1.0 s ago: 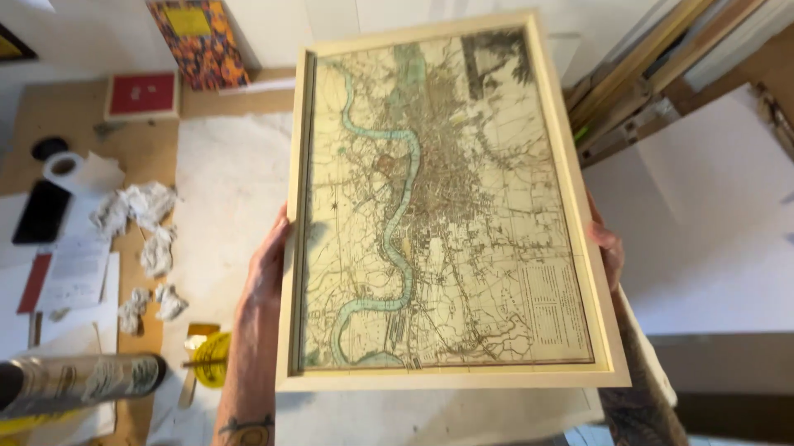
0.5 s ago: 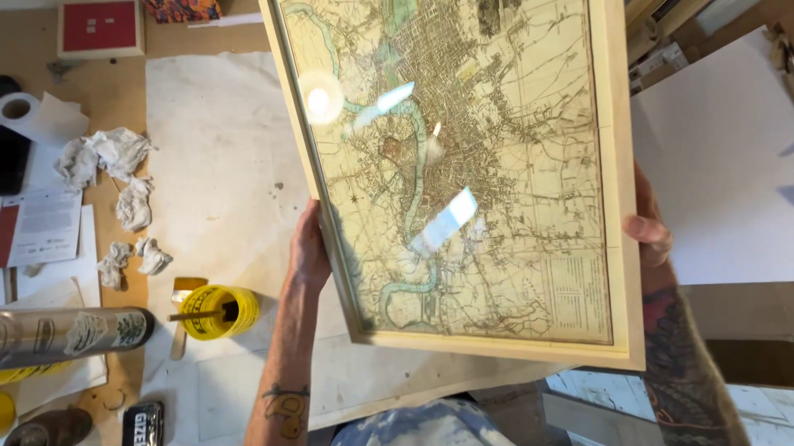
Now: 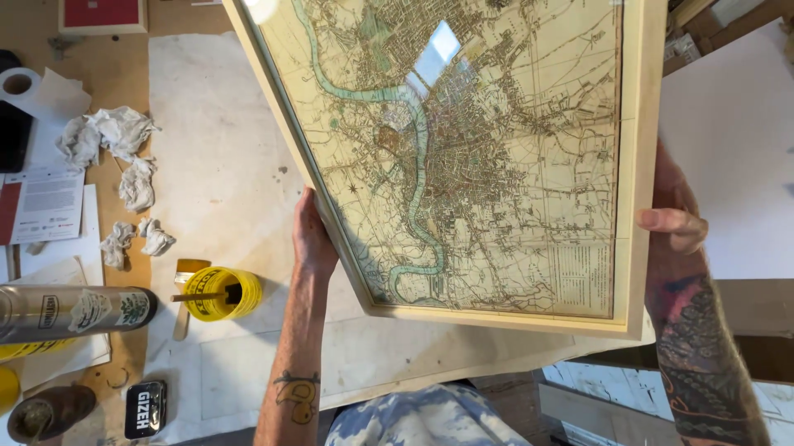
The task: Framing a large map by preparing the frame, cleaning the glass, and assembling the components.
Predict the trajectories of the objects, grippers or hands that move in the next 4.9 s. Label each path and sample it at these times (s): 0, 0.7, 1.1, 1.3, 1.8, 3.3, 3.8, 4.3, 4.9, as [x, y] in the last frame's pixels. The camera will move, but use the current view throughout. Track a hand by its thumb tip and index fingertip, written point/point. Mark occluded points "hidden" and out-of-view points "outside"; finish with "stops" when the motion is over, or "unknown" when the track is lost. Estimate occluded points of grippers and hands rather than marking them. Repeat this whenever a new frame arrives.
wooden framed map: [469, 149] [448, 125] [436, 139] [429, 155] [420, 171] [453, 154] [456, 158] [304, 68] [377, 204]
left hand: [308, 192]/[328, 184] [291, 190]/[313, 174] [284, 195]/[306, 179] [279, 201]/[304, 189] [277, 205]/[305, 208] [356, 243]/[361, 224] [349, 236]/[352, 215] [199, 155]/[256, 114] [213, 191]/[219, 154]
right hand: [645, 221]/[639, 116] [643, 133]/[622, 91] [617, 153]/[594, 112] [599, 164]/[576, 118] [576, 182]/[563, 139] unknown

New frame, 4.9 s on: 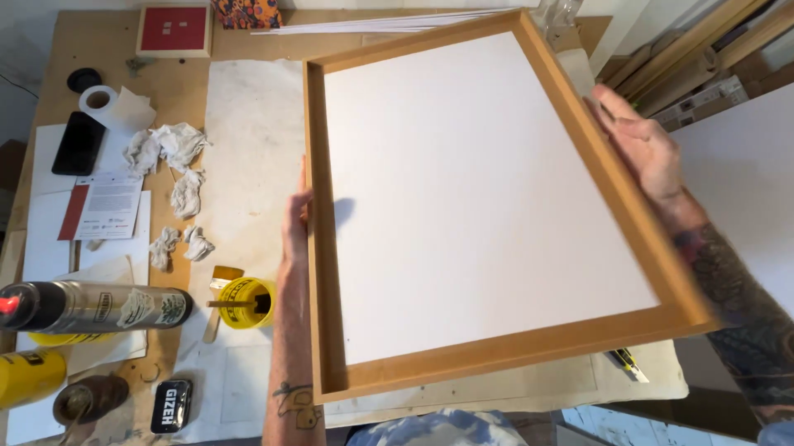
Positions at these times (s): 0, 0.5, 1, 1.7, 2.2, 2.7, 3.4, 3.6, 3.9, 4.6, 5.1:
wooden framed map: [465, 204] [435, 200] [431, 186] [321, 200] [450, 213] [539, 246] [476, 294] [522, 273] [493, 207] [471, 168] [466, 159]
left hand: [308, 191]/[308, 155] [343, 235]/[313, 220] [342, 233]/[307, 229] [380, 179]/[404, 192] [223, 190]/[264, 195] [217, 258]/[250, 258] [268, 398]/[212, 332] [267, 319]/[270, 278] [358, 226]/[360, 203] [363, 186]/[367, 188] [360, 177]/[366, 185]
right hand: [627, 118]/[599, 88] [514, 133]/[521, 105] [498, 100]/[484, 68] outside [742, 99]/[645, 60] outside outside outside [658, 150]/[640, 116] [603, 99]/[619, 77] [597, 97]/[601, 81]

